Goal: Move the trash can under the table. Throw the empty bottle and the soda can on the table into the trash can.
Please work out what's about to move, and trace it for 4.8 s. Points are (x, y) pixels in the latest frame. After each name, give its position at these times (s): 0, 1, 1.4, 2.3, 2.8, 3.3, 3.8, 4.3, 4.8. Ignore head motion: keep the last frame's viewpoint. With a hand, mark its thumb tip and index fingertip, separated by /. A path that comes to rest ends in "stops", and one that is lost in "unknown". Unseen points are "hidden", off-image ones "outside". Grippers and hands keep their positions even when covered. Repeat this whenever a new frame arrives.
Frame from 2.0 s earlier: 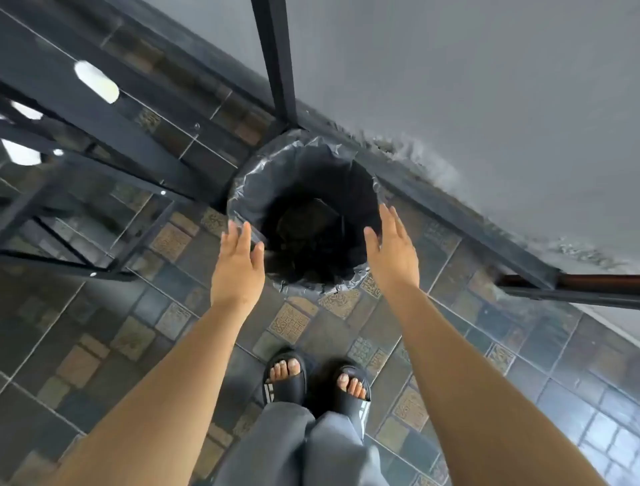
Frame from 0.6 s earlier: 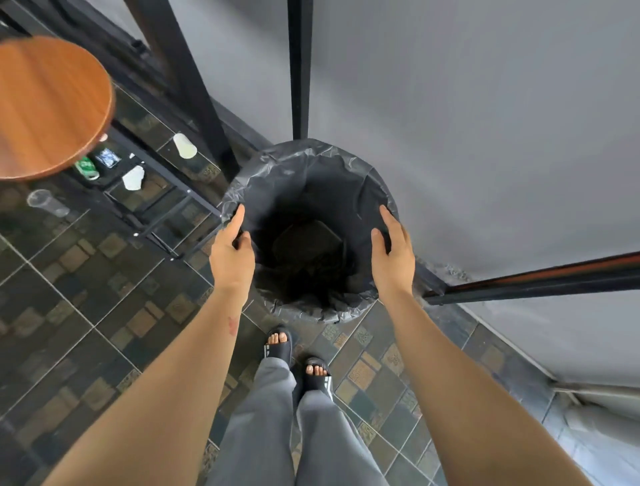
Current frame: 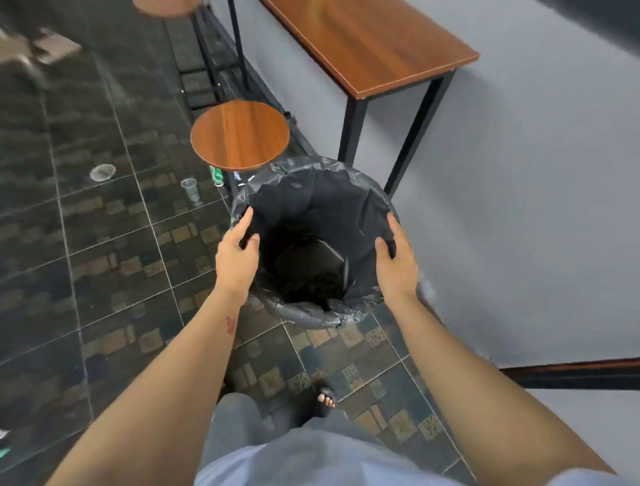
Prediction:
trash can with black liner: (315, 240) (56, 141) (70, 65) (157, 3) outside (191, 4) outside (172, 4) (188, 14)
red soda can: hidden outside outside outside outside outside outside (238, 105) (238, 105)
left hand: (254, 235)/(250, 206) outside (10, 57)/(5, 30) outside outside outside outside outside outside
right hand: (381, 237)/(392, 210) (119, 128)/(130, 107) (124, 60)/(143, 45) (183, 14)/(204, 13) outside outside outside (171, 13)/(191, 1) outside

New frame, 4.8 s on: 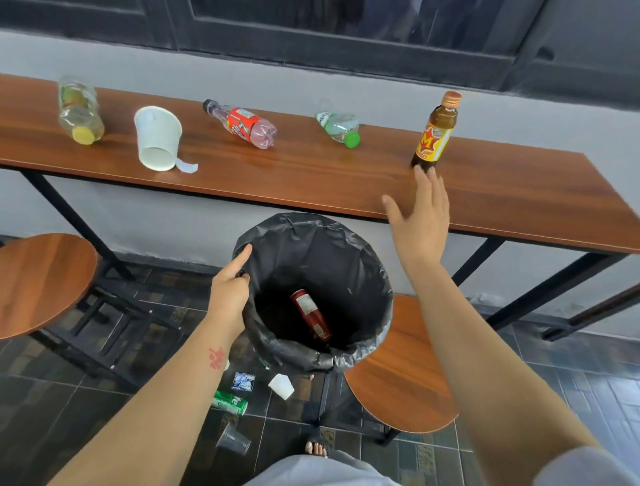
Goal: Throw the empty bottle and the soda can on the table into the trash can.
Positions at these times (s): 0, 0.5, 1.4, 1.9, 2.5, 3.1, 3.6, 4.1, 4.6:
trash can with black liner: (313, 292) (326, 278) (301, 293) (278, 303) (273, 295) (272, 270) (268, 278) (253, 303) (239, 302)
brown glass bottle with yellow label: (436, 133) (439, 133) (291, 285) (264, 329) stops
crushed clear bottle with green cap: (338, 125) (338, 125) (338, 125) (338, 125) (338, 125) (339, 129) (349, 138) (306, 202) (267, 274)
left hand: (245, 279)/(253, 247) (263, 258)/(270, 230) (229, 280)/(234, 249) (203, 289)/(209, 256) (201, 274)/(211, 247) (204, 255)/(210, 230) (198, 262)/(206, 235) (177, 286)/(185, 252) (155, 287)/(158, 255)
right hand: (389, 194)/(421, 168) (420, 147)/(458, 140) (292, 306)/(304, 282) (259, 315)/(272, 271) (324, 166)/(355, 137) (335, 140)/(348, 113) (346, 158)/(359, 135) (298, 250)/(312, 217) (264, 309)/(263, 278)

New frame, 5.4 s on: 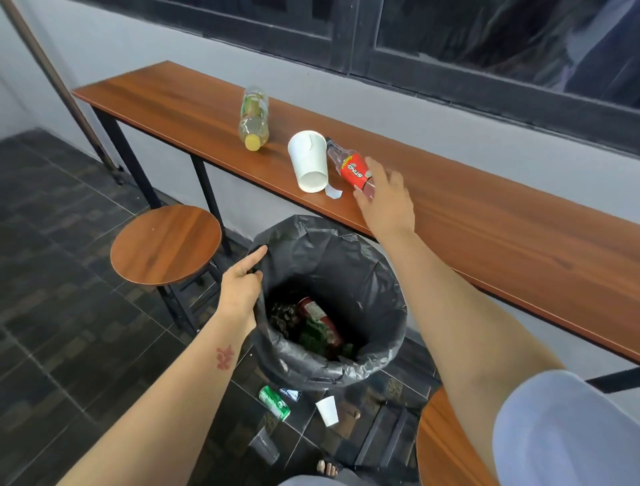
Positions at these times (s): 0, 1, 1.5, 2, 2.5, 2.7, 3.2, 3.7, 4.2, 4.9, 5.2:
trash can with black liner: (328, 301) (328, 310) (341, 315) (352, 303) (312, 289) (295, 275) (277, 261) (265, 253) (245, 247) (237, 236) (241, 237)
plastic bottle with red label: (353, 168) (382, 256) (333, 298) (331, 298) (305, 290) stops
large white paper cup with tab: (309, 160) (309, 160) (309, 160) (309, 160) (309, 160) (309, 160) (324, 162) (287, 243) (270, 302) stops
green-label bottle with yellow cap: (254, 118) (254, 118) (254, 118) (254, 118) (254, 118) (254, 118) (254, 118) (254, 118) (254, 118) (237, 115) (225, 134)
left hand: (258, 276)/(266, 249) (263, 281)/(271, 257) (269, 288)/(274, 261) (283, 273)/(289, 247) (245, 268)/(251, 245) (233, 248)/(242, 225) (223, 226)/(234, 205) (208, 215)/(215, 197) (191, 217)/(199, 197) (186, 206)/(193, 187) (186, 208)/(194, 188)
right hand: (357, 190)/(372, 157) (390, 297)/(412, 260) (346, 315)/(347, 282) (345, 310)/(340, 283) (306, 250)/(310, 225) (295, 182)/(325, 149) (295, 169)/(326, 139) (250, 245)/(260, 208) (232, 148)/(254, 115) (245, 142)/(255, 113) (242, 168)/(251, 135)

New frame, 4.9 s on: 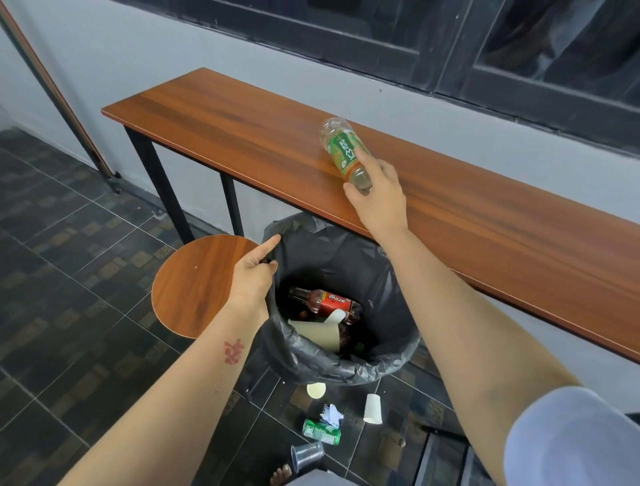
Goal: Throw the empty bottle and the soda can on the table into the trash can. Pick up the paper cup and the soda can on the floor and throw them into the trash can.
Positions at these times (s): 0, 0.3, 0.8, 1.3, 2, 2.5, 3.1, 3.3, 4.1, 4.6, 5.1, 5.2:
trash can with black liner: (340, 298) (342, 296) (356, 307) (368, 319) (345, 345) (341, 406) outside outside (207, 454) (196, 456) stops
green-label bottle with yellow cap: (346, 154) (349, 184) (363, 305) (353, 332) (221, 474) stops
left hand: (274, 262)/(282, 238) (278, 266)/(285, 240) (297, 294)/(298, 264) (307, 308)/(307, 277) (289, 352)/(288, 318) (287, 466)/(280, 421) outside outside outside outside (305, 464)/(295, 444) (311, 467)/(300, 444)
right hand: (348, 183)/(360, 148) (358, 222)/(370, 182) (389, 344)/(382, 304) (379, 349)/(371, 309) (426, 345)/(438, 312) (427, 402)/(429, 363) outside/(357, 457) outside/(311, 459) (241, 439)/(238, 418) (248, 447)/(246, 423) (312, 468)/(314, 441) (319, 481)/(321, 451)

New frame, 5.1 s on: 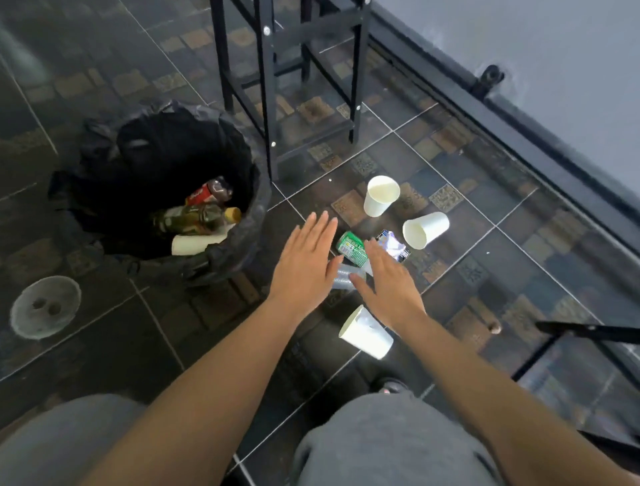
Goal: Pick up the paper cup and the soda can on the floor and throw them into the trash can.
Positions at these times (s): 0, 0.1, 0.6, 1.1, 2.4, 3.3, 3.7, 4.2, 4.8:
clear plastic cup: (348, 278) (348, 278) (338, 280) (349, 236) (155, 219) stops
white paper cup: (366, 333) (366, 333) (357, 336) (366, 276) (198, 171) stops
green soda can: (353, 248) (353, 248) (353, 248) (353, 248) (353, 248) (362, 268) (351, 262) (302, 150) (192, 215)
crumpled paper and foil wrapper: (390, 246) (390, 246) (390, 246) (390, 246) (390, 246) (388, 249) (386, 252) (350, 157) (236, 188)
left hand: (342, 254)/(333, 216) (345, 274)/(339, 234) (322, 292)/(332, 257) (345, 259)/(333, 221) (358, 210)/(342, 181) (367, 255)/(335, 241) (358, 248)/(326, 226) (313, 146)/(266, 121) (179, 193)/(134, 172)
right hand: (349, 272)/(366, 240) (352, 299)/(369, 264) (353, 347)/(365, 301) (361, 289)/(379, 247) (376, 217)/(396, 189) (399, 267)/(392, 246) (407, 272)/(395, 244) (373, 184)/(360, 143) (227, 206)/(214, 158)

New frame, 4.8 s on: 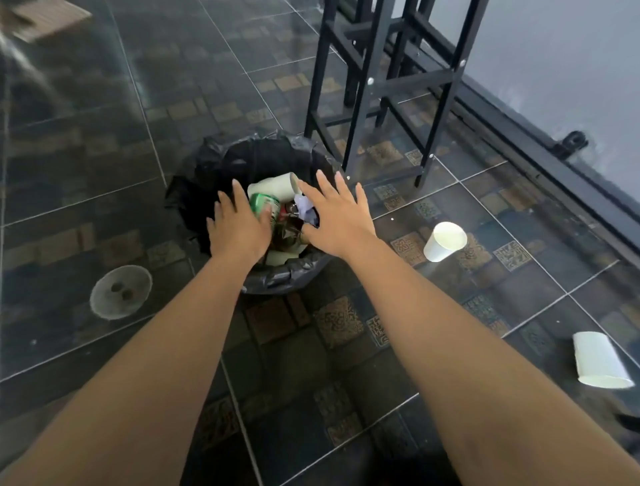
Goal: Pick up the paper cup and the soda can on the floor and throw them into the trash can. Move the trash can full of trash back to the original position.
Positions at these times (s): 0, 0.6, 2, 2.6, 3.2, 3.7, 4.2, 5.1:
trash can with black liner: (260, 210) (260, 210) (260, 210) (260, 210) (260, 210) (260, 210) (266, 218) (410, 147)
white paper cup: (445, 241) (445, 241) (470, 241) (281, 165) (239, 197) stops
white paper cup: (601, 361) (601, 361) (571, 280) (362, 146) (275, 178) stops
left hand: (264, 205)/(229, 181) (426, 223)/(408, 189) (478, 253)/(474, 220) (305, 180)/(276, 148) (258, 207)/(216, 193) (204, 199)/(189, 194) (189, 221)/(196, 193) outside
right hand: (305, 223)/(301, 178) (444, 253)/(457, 228) (530, 299)/(564, 280) (349, 183)/(379, 140) (294, 191)/(316, 157) (327, 183)/(338, 159) (337, 202)/(338, 165) outside

